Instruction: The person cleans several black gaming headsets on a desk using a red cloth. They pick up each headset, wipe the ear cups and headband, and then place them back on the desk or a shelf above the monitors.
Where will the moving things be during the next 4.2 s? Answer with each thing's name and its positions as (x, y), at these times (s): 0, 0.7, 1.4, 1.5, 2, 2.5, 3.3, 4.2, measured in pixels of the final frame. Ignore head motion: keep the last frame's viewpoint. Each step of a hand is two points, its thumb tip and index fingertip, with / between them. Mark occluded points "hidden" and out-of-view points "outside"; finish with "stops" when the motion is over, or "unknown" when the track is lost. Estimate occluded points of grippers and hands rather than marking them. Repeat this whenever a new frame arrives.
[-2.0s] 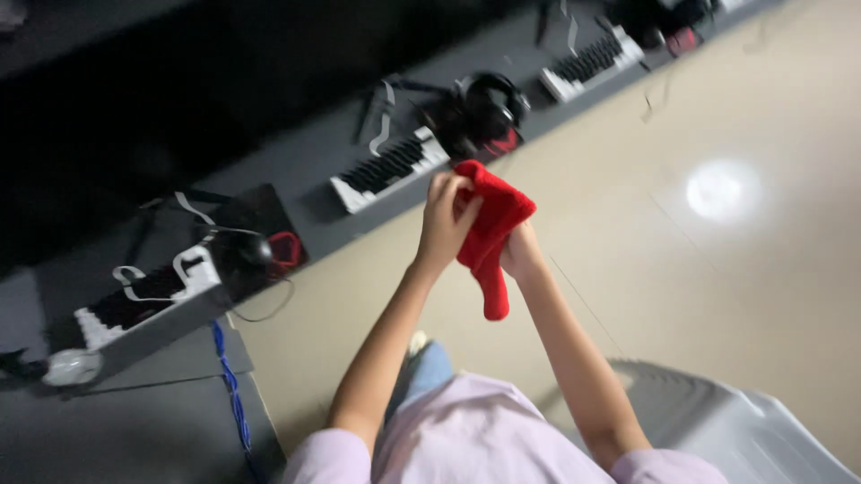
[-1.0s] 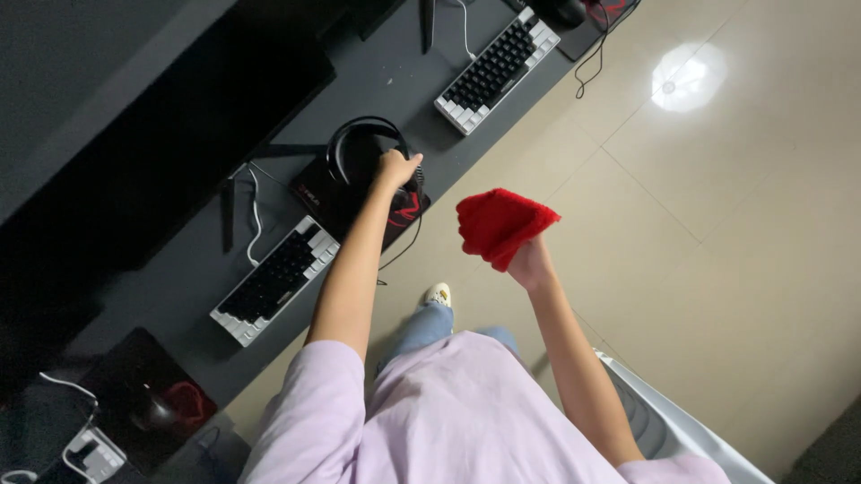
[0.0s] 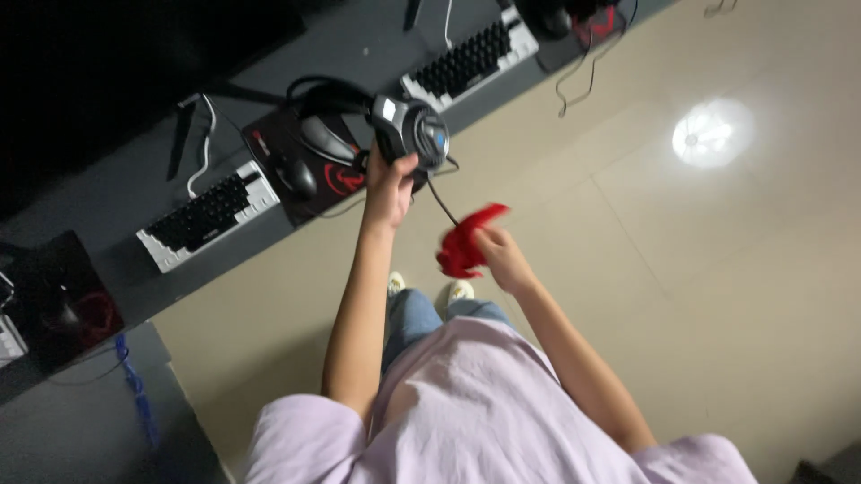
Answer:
red cloth: (464, 243) (487, 167) (489, 226) (501, 226) (522, 218) (524, 226) (491, 237) (478, 298)
black gaming headset: (377, 128) (443, 179) (469, 219) (484, 235) (511, 260) (496, 222) (424, 213) (499, 244)
left hand: (410, 157)/(397, 118) (441, 180)/(457, 160) (487, 230)/(485, 197) (495, 248)/(491, 211) (490, 271)/(497, 241) (443, 214)/(451, 192) (428, 203)/(459, 188) (486, 240)/(468, 244)
right hand: (477, 231)/(464, 240) (478, 207)/(475, 163) (492, 183)/(479, 174) (500, 162)/(490, 155) (513, 162)/(491, 176) (519, 209)/(496, 213) (459, 255)/(458, 225) (468, 248)/(446, 262)

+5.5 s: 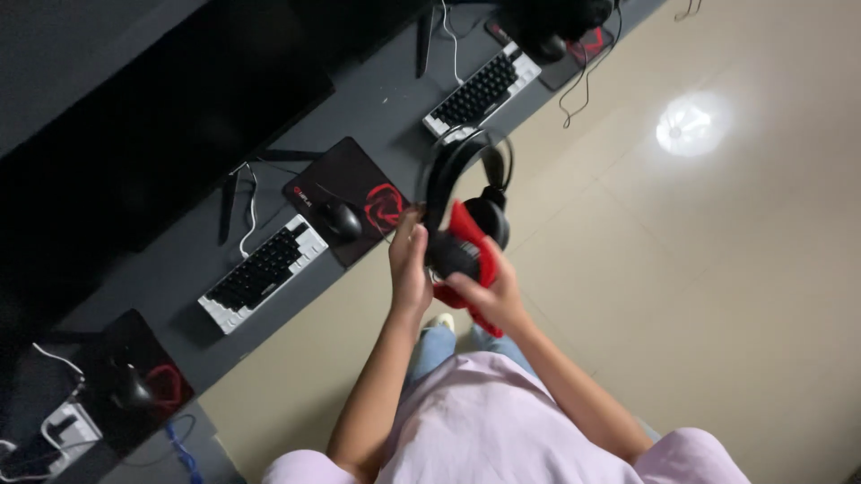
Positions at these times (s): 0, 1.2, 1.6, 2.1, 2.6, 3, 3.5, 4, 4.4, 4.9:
red cloth: (474, 262) (574, 246) (493, 258) (495, 247) (506, 251) (510, 248) (555, 247) (560, 209) (531, 244) (577, 194)
black gaming headset: (464, 208) (453, 183) (515, 217) (522, 203) (535, 198) (535, 225) (503, 210) (494, 244) (505, 233) (511, 230)
left hand: (426, 230)/(427, 212) (406, 200)/(423, 188) (457, 227)/(454, 205) (464, 211)/(455, 180) (480, 207)/(477, 188) (496, 230)/(483, 202) (486, 219)/(470, 202) (512, 255)/(494, 222) (493, 250)/(474, 225) (509, 239)/(489, 227)
right hand: (452, 284)/(463, 243) (637, 265)/(611, 217) (473, 263)/(464, 261) (484, 265)/(473, 250) (499, 267)/(484, 269) (507, 236)/(482, 231) (618, 229)/(589, 208) (525, 218)/(515, 190) (558, 224)/(537, 205) (561, 214)/(540, 219)

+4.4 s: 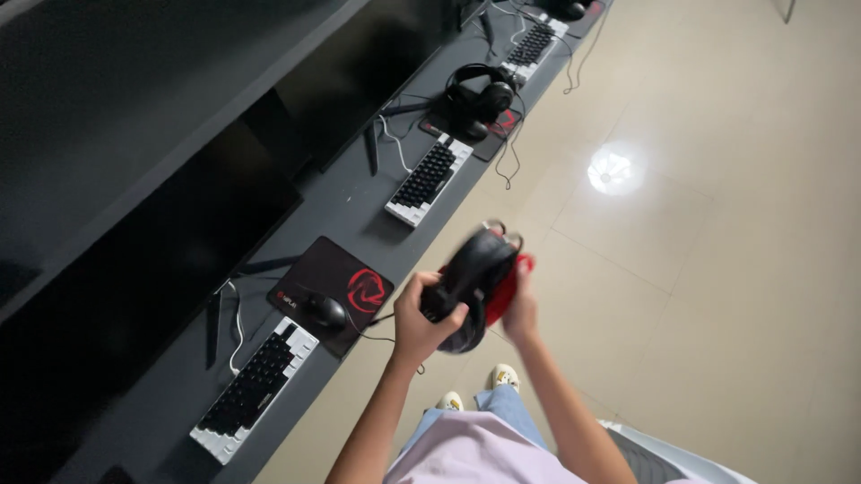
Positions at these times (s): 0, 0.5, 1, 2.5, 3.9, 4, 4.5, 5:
red cloth: (507, 288) (536, 233) (492, 283) (493, 287) (497, 293) (504, 282) (448, 283) (444, 261)
black gaming headset: (471, 285) (479, 280) (476, 295) (446, 293) (367, 261) (366, 261) (367, 263) (329, 208)
left hand: (464, 303)/(441, 284) (477, 290)/(457, 282) (479, 305)/(463, 282) (441, 276)/(431, 270) (338, 231)/(348, 228) (342, 228)/(351, 224) (364, 217)/(368, 211) (365, 264)/(310, 246)
right hand: (526, 263)/(504, 250) (525, 254)/(510, 262) (497, 272)/(486, 259) (505, 287)/(490, 295) (473, 294)/(479, 279) (465, 271)/(466, 235) (426, 293)/(399, 227) (397, 234)/(378, 188)

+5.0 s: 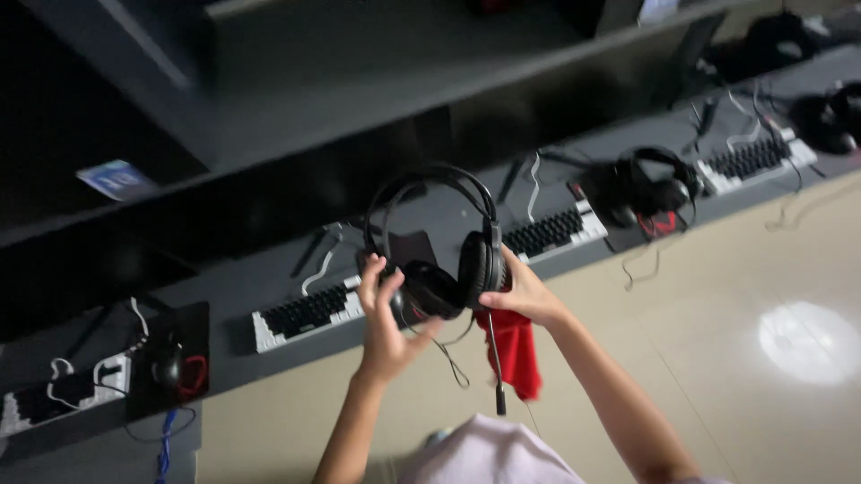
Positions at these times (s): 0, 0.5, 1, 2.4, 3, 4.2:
red cloth: (513, 350) (461, 164) (473, 108) (548, 301) (511, 324) (484, 316)
black gaming headset: (435, 249) (380, 30) outside (329, 35) hidden hidden
black gaming headset: (655, 184) (655, 184) (655, 184) (655, 184) (655, 184) (423, 234)
left hand: (439, 316)/(400, 277) (404, 142)/(375, 74) (379, 25)/outside (536, 255)/(530, 247) (537, 303)/(534, 290) (456, 243)/(437, 241)
right hand: (481, 300)/(482, 243) (459, 59)/(439, 74) outside/(422, 27) (552, 266)/(556, 241) (536, 329)/(532, 311) (498, 319)/(509, 290)

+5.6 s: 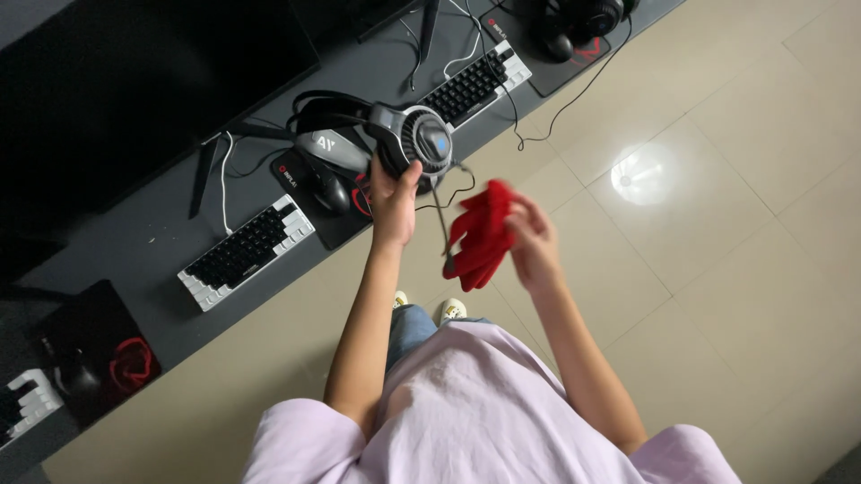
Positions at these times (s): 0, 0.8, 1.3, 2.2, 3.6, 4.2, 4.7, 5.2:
red cloth: (480, 235) (444, 192) (498, 183) (487, 158) (458, 203) (483, 223) (460, 254) (464, 248)
black gaming headset: (377, 137) (420, 142) (465, 194) (485, 239) (402, 196) (403, 183) (421, 182) (441, 185)
left hand: (415, 168)/(397, 138) (431, 193)/(450, 178) (488, 234)/(470, 197) (464, 292)/(472, 247) (412, 200)/(447, 173) (392, 195)/(432, 180) (443, 207)/(437, 199) (437, 216)/(419, 199)
right hand: (510, 219)/(510, 196) (448, 212)/(460, 163) (486, 151)/(472, 121) (514, 149)/(485, 157) (437, 223)/(442, 176) (431, 245)/(424, 208) (479, 203)/(456, 208) (446, 227)/(432, 219)

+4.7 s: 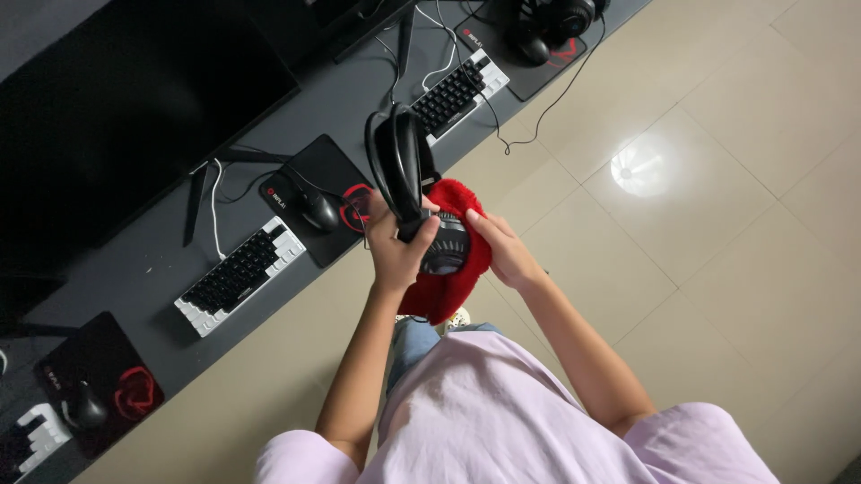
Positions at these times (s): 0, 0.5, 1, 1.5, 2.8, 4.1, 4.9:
red cloth: (460, 262) (464, 256) (446, 262) (441, 251) (482, 268) (490, 207) (474, 229)
black gaming headset: (417, 195) (437, 196) (446, 199) (429, 188) (472, 200) (489, 140) (518, 157)
left hand: (440, 218)/(434, 210) (434, 228)/(415, 211) (420, 222)/(397, 190) (382, 223)/(376, 181) (405, 184)/(426, 180) (439, 175)/(451, 164) (453, 175)/(452, 165)
right hand: (476, 211)/(453, 217) (444, 236)/(431, 229) (452, 271)/(447, 266) (457, 268)/(455, 277) (514, 233)/(503, 204) (480, 223)/(479, 221) (472, 187)/(474, 191)

